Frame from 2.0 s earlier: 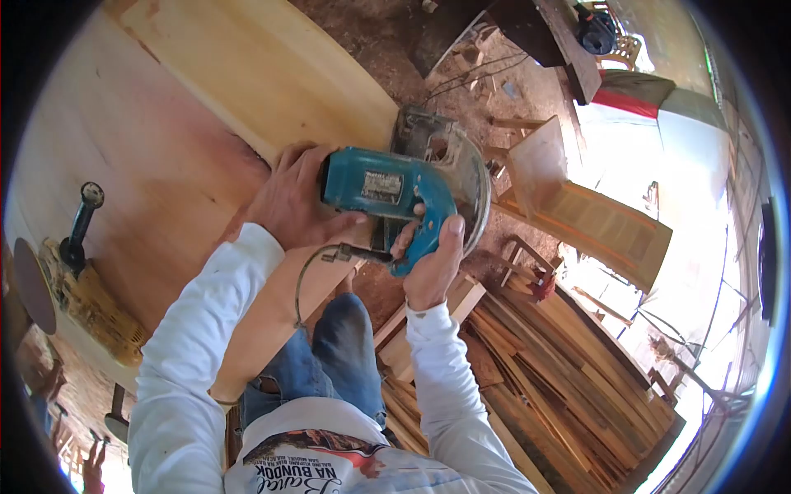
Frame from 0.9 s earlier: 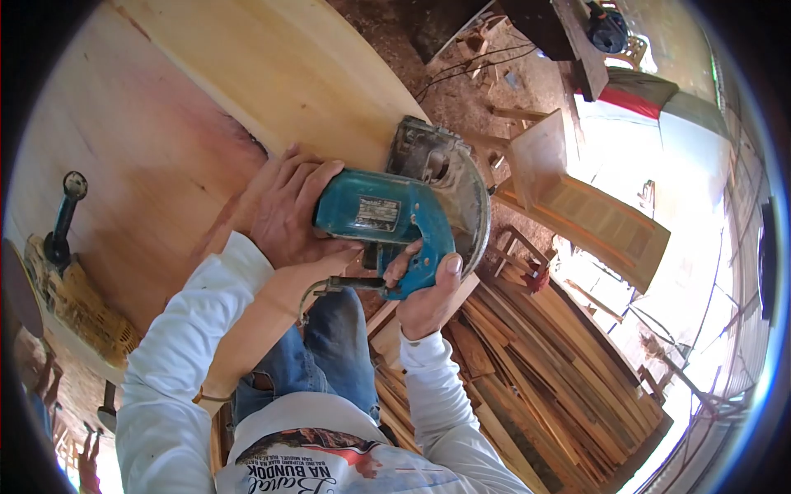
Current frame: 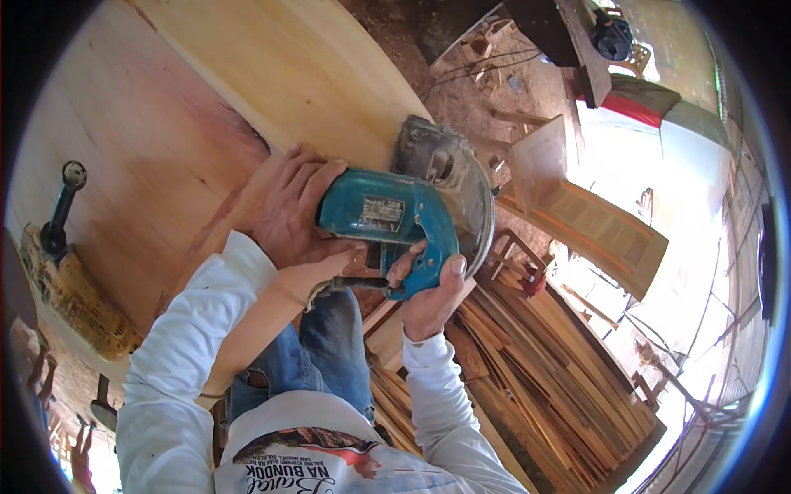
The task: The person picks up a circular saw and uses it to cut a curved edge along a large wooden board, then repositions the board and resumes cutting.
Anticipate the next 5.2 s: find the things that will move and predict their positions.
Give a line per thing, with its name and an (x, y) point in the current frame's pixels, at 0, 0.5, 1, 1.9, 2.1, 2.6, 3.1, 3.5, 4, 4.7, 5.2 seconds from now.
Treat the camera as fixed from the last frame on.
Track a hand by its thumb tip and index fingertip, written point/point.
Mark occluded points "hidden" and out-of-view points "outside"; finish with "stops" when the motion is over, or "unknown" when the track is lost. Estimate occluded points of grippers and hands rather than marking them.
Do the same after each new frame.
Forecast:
teal circular saw: (414, 210) (416, 209) (416, 210) (419, 208) (420, 209) (422, 209) (423, 208) (423, 204) (427, 178) (425, 214) (424, 216)
left hand: (362, 243)/(344, 163) (361, 246)/(344, 169) (362, 246)/(343, 170) (366, 245)/(344, 172) (365, 246)/(344, 173) (366, 246)/(345, 176) (370, 245)/(345, 175) (368, 243)/(346, 175) (371, 226)/(346, 151) (371, 252)/(349, 183) (370, 252)/(347, 186)
right hand: (470, 258)/(415, 246) (474, 258)/(421, 245) (477, 255)/(423, 245) (479, 256)/(424, 245) (480, 256)/(425, 246) (481, 256)/(427, 245) (482, 254)/(428, 244) (483, 248)/(432, 240) (494, 215)/(438, 213) (484, 254)/(431, 246) (485, 258)/(432, 248)

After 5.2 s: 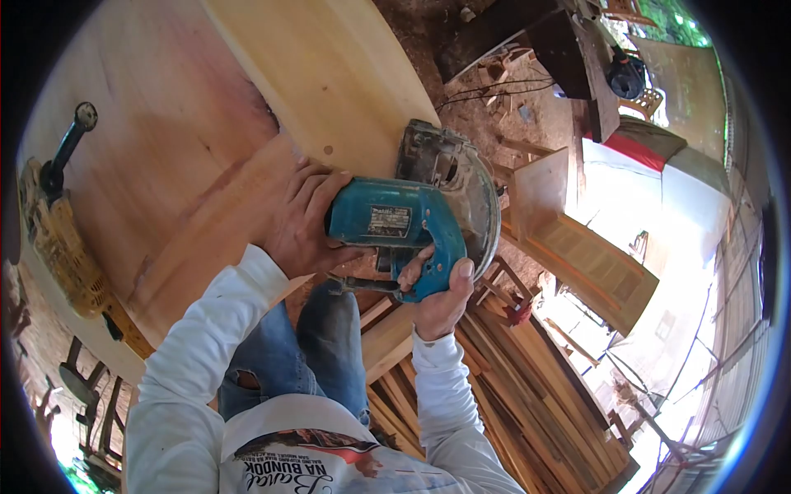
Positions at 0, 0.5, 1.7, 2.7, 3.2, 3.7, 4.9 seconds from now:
left hand: (361, 246)/(348, 174) (362, 249)/(347, 173) (366, 247)/(347, 175) (370, 252)/(350, 183) (372, 253)/(351, 186) (375, 254)/(352, 188) (375, 259)/(351, 194)

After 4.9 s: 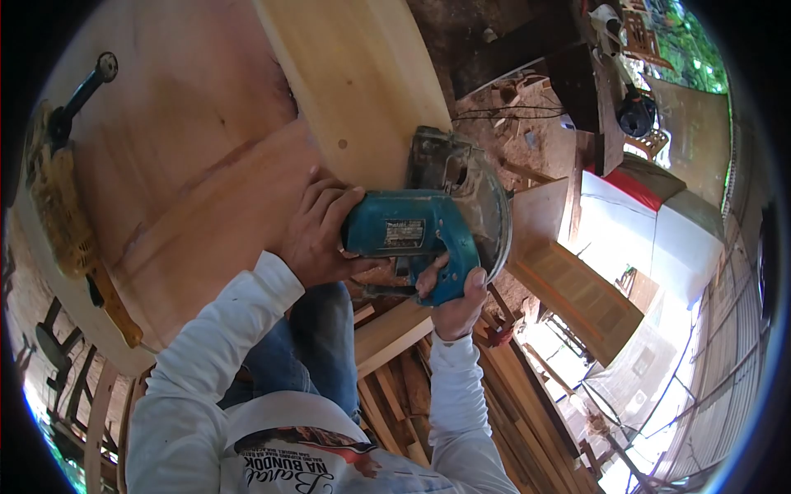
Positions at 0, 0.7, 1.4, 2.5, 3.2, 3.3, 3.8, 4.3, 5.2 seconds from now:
teal circular saw: (434, 222) (434, 222) (438, 220) (465, 192) (504, 319) (501, 314) (504, 317) (539, 327) (606, 328)
left hand: (374, 259)/(362, 189) (379, 258)/(362, 191) (379, 258)/(364, 195) (372, 231)/(346, 166) (418, 218)/(433, 173) (452, 212)/(475, 169) (354, 320)/(341, 304) (367, 332)/(350, 316) (367, 297)/(357, 284)
right hand: (490, 274)/(439, 259) (493, 272)/(441, 258) (495, 269)/(446, 256) (524, 232)/(482, 212) (519, 336)/(499, 326) (515, 330)/(496, 322) (516, 329)/(499, 323) (556, 333)/(536, 328) (629, 341)/(612, 329)

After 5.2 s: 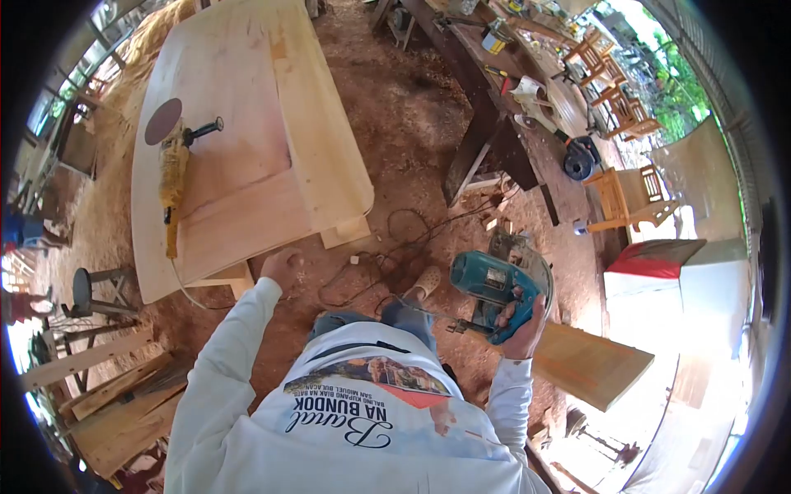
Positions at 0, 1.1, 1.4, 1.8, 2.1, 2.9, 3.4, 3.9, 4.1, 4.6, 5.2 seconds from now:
teal circular saw: (504, 284) (522, 34) outside outside outside outside outside outside stops
left hand: (301, 261)/(299, 255) (330, 130)/(326, 127) (316, 73)/(316, 72) (323, 34)/(324, 44) (324, 9)/(321, 14) outside outside outside outside outside outside
right hand: (546, 296)/(520, 291) (564, 37)/(533, 40) outside outside outside outside outside outside stops

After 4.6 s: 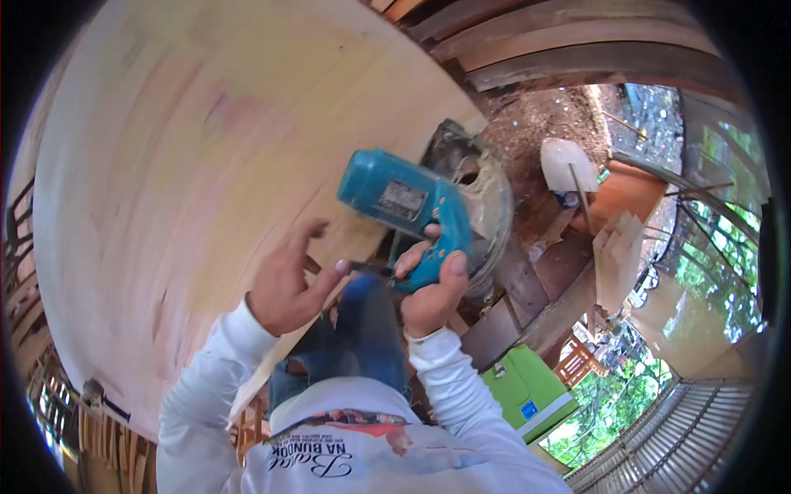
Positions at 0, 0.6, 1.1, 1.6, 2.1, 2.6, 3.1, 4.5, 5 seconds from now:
teal circular saw: (430, 205) (433, 177) (438, 171) (437, 164) (436, 161) (433, 162) (431, 158) (427, 154) (429, 152)
left hand: (341, 262)/(323, 219) (367, 194)/(385, 113) (375, 198)/(379, 108) (373, 194)/(376, 104) (371, 190)/(377, 103) (367, 192)/(372, 98) (365, 189)/(368, 92) (362, 182)/(371, 89) (364, 182)/(371, 89)
right hand: (465, 254)/(429, 226) (473, 237)/(426, 203) (472, 235)/(425, 205) (476, 231)/(425, 202) (475, 231)/(422, 206) (471, 229)/(428, 195) (469, 228)/(426, 193) (482, 228)/(423, 197) (484, 225)/(425, 194)

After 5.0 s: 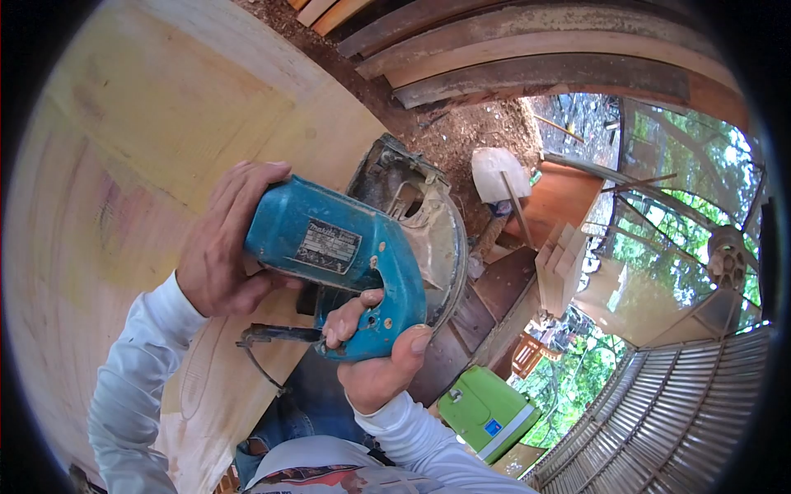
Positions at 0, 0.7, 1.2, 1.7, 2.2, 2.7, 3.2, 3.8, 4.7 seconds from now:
teal circular saw: (365, 246) (366, 245) (367, 244) (366, 244) (367, 243) (371, 238) (375, 231) (377, 222) (390, 249)
left hand: (287, 280)/(283, 162) (297, 279)/(285, 169) (291, 276)/(286, 169) (293, 276)/(286, 171) (293, 277)/(286, 173) (299, 275)/(288, 172) (299, 267)/(291, 163) (301, 256)/(293, 147) (314, 268)/(307, 170)
right hand: (441, 342)/(363, 293) (443, 337)/(366, 292) (445, 336)/(367, 291) (446, 333)/(369, 290) (445, 333)/(371, 289) (435, 321)/(377, 285) (442, 309)/(383, 277) (447, 293)/(387, 262) (451, 303)/(395, 266)

